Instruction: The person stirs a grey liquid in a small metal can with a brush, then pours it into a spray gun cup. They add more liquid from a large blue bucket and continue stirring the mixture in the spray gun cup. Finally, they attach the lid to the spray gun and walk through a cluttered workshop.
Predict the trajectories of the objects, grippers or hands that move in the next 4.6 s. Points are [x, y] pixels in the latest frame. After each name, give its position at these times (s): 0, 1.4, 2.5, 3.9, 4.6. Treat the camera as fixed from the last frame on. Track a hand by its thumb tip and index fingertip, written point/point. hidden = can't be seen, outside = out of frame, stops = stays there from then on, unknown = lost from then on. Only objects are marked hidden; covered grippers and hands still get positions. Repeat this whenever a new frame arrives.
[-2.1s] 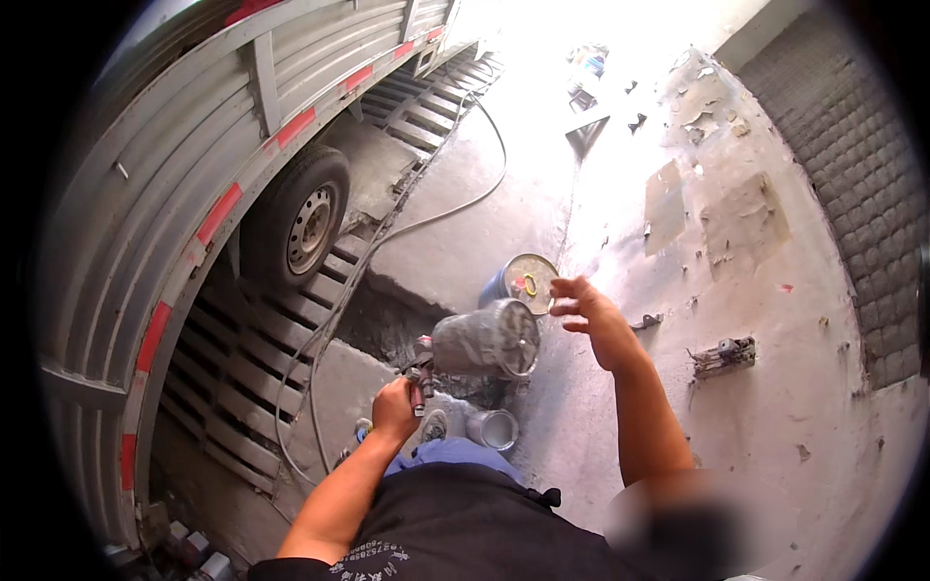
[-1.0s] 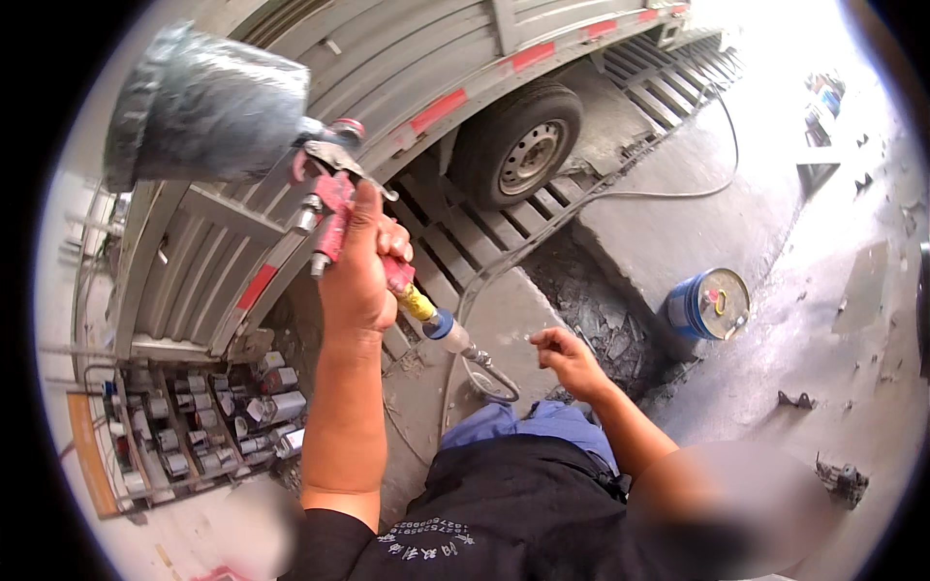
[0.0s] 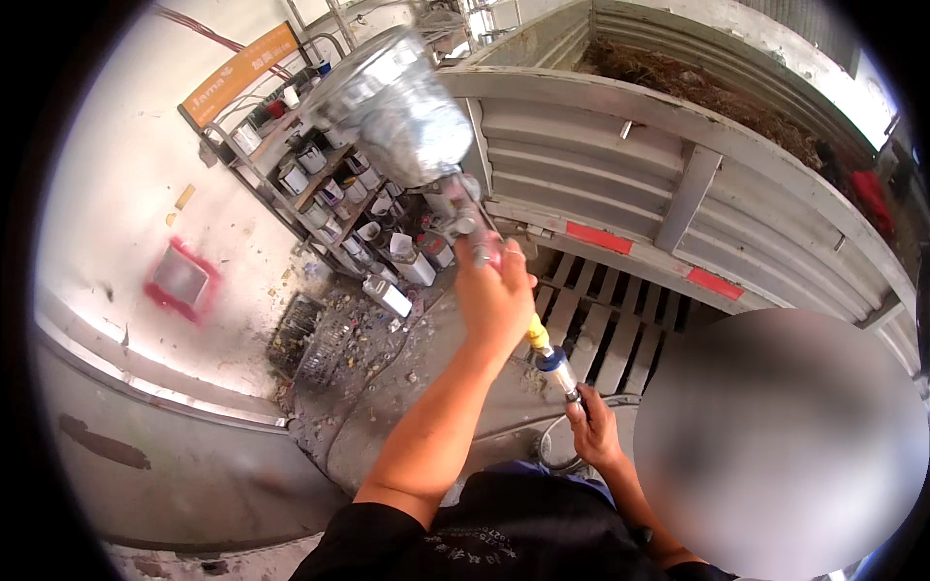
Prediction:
spray gun with grey cup and red handle: [453, 189] [206, 317] [265, 234] [372, 99] [418, 71]
long grey air hose: [574, 424] [540, 391] [554, 365] hidden hidden
left hand: [508, 242]/[498, 240] [232, 323]/[240, 330] [283, 246]/[290, 254] [382, 111]/[383, 115] [426, 80]/[427, 84]
right hand: [568, 405]/[572, 386] [530, 358]/[538, 347] [537, 351]/[542, 356] [478, 106]/[450, 112] [504, 120]/[509, 124]

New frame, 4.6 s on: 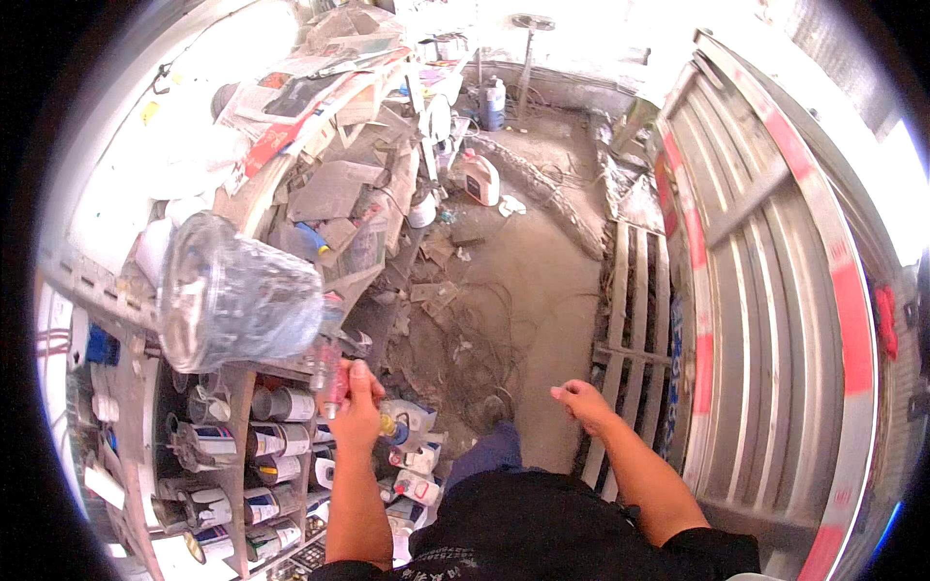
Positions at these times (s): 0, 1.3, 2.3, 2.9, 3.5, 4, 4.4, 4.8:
spray gun with grey cup and red handle: [317, 337] [352, 17] [293, 55] [307, 49] [318, 47] stops
left hand: [354, 365]/[359, 370] [359, 34]/[364, 44] [304, 63]/[303, 70] [315, 57]/[304, 70] [423, 21]/[412, 18] [417, 183]/[414, 188] [422, 217]/[423, 213] [428, 206]/[431, 218]
right hand: [553, 393]/[560, 395] [578, 235]/[574, 229] [601, 217]/[600, 221] [597, 213]/[598, 214] [532, 148]/[542, 151] [467, 161]/[468, 163] [422, 230]/[407, 231] [408, 233]/[424, 246]

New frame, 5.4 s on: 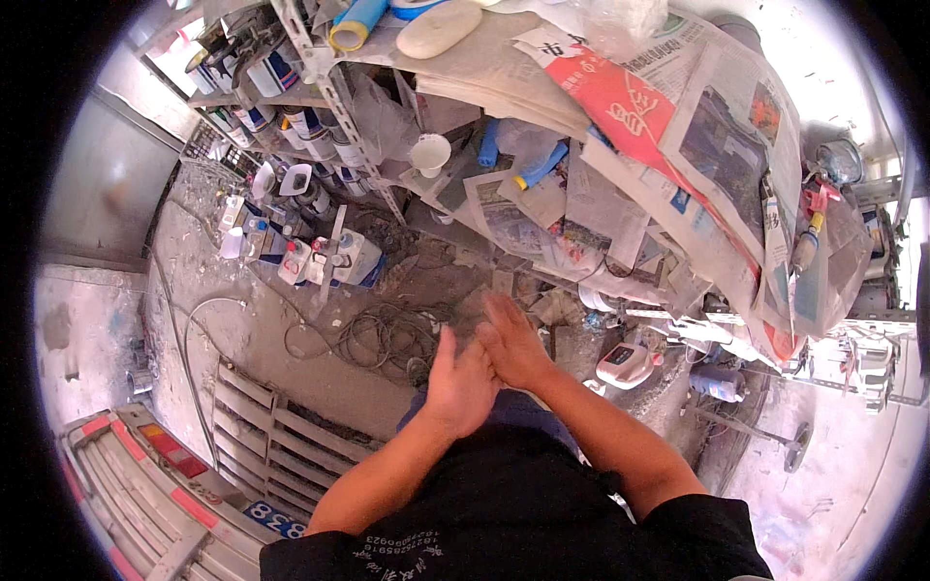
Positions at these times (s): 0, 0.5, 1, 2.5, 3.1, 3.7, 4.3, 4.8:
greyish sheet of paper: [603, 211] [603, 211] [603, 211] [655, 226] [606, 196] stops
left hand: [445, 326]/[504, 320] [461, 298]/[424, 270] [524, 375]/[518, 347] [408, 447]/[412, 456] [414, 466]/[415, 470] [410, 462]/[412, 467] [407, 466]/[407, 469] [374, 456]/[374, 457]
right hand: [476, 337]/[481, 301] [532, 306]/[492, 300] [533, 296]/[524, 301] [642, 262]/[653, 233] [618, 284]/[615, 259] [604, 338]/[601, 328] [584, 352]/[588, 348] [556, 364]/[563, 368]

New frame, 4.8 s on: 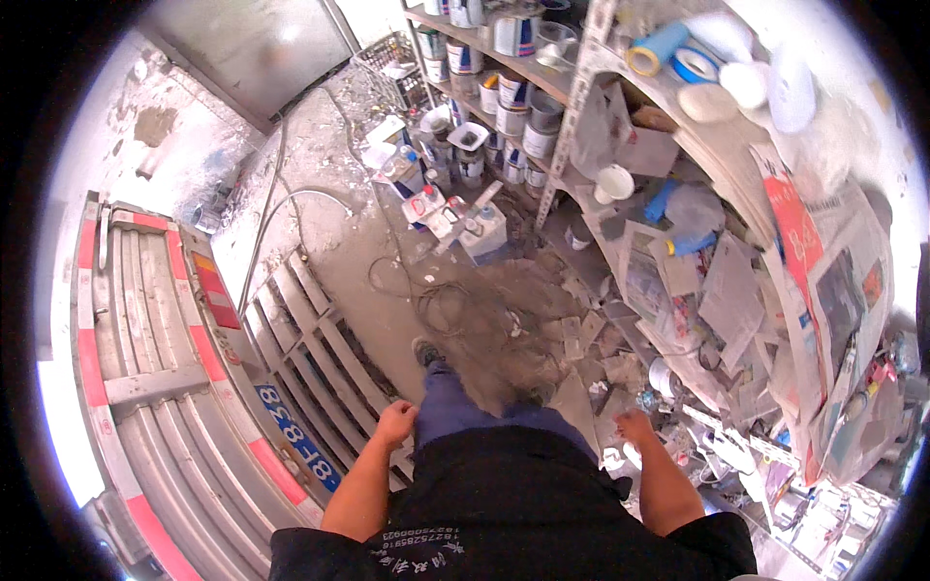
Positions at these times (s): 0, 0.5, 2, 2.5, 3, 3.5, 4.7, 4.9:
left hand: [415, 409]/[411, 411] [352, 333]/[351, 337] [259, 227]/[260, 235] [240, 185]/[242, 193] [240, 201]/[244, 206] [234, 167]/[240, 175] [258, 128]/[265, 130] [256, 132]/[264, 135]
right hand: [614, 416]/[616, 422] [560, 346]/[568, 359] [391, 170]/[397, 180] [338, 104]/[343, 106] [340, 95]/[343, 92] [306, 72]/[307, 73] [268, 84]/[274, 81] [266, 91]/[271, 89]

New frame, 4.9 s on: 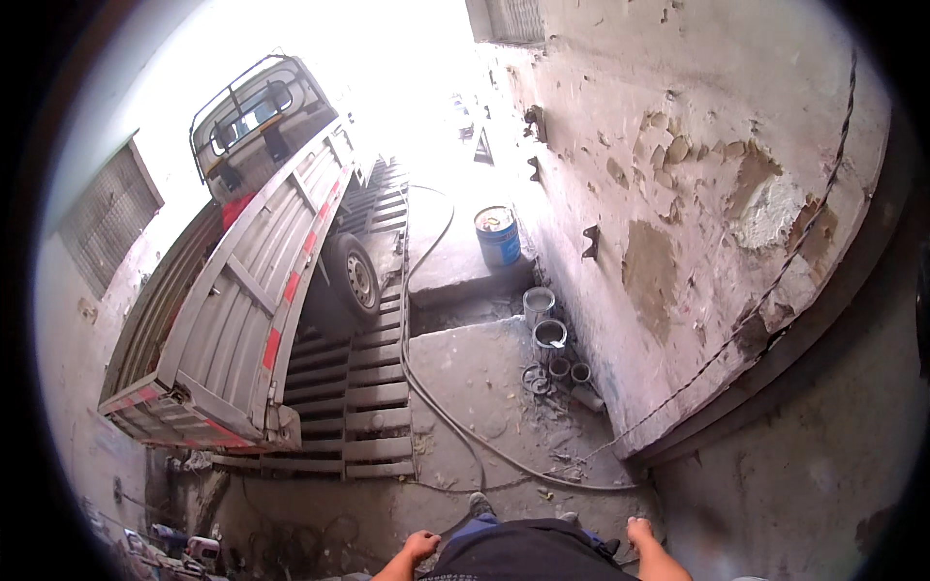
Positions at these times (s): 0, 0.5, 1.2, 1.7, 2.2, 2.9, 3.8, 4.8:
left hand: [440, 538]/[437, 542] [422, 528]/[423, 534] [426, 530]/[427, 537] [424, 533]/[425, 538] [428, 532]/[428, 537] stops
right hand: [630, 519]/[628, 527] [600, 531]/[597, 530] [599, 528]/[597, 529] [598, 522]/[598, 522] [603, 524]/[600, 524] [600, 525]/[598, 525] [603, 523]/[601, 523] [602, 533]/[602, 534]

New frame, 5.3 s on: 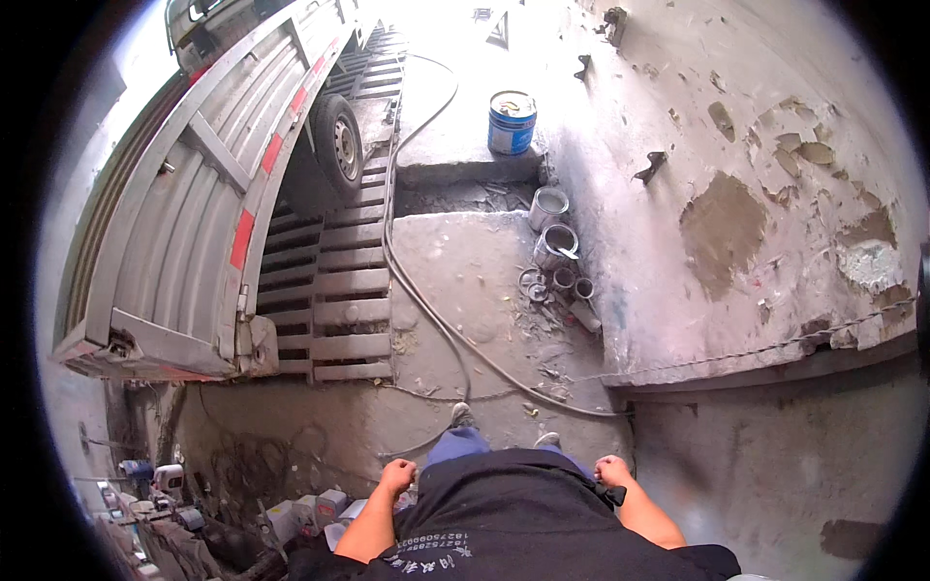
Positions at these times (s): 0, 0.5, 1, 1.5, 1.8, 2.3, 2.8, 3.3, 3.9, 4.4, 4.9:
left hand: [415, 465]/[414, 467] [397, 452]/[401, 453] [379, 407]/[379, 412] [398, 280]/[396, 285] [392, 320]/[388, 323] [379, 193]/[381, 200] [583, 323]/[587, 319] [562, 301]/[562, 297] [555, 304]/[554, 299] [530, 352]/[532, 343] [479, 511]/[481, 494]
right hand: [596, 465]/[593, 464] [582, 444]/[580, 446] [561, 383]/[565, 387] [585, 256]/[587, 270] [571, 269]/[571, 275] [529, 179]/[532, 183] [467, 148]/[470, 147] [395, 228]/[398, 229] [369, 301]/[372, 296] [339, 393]/[341, 389] [311, 454]/[314, 447]

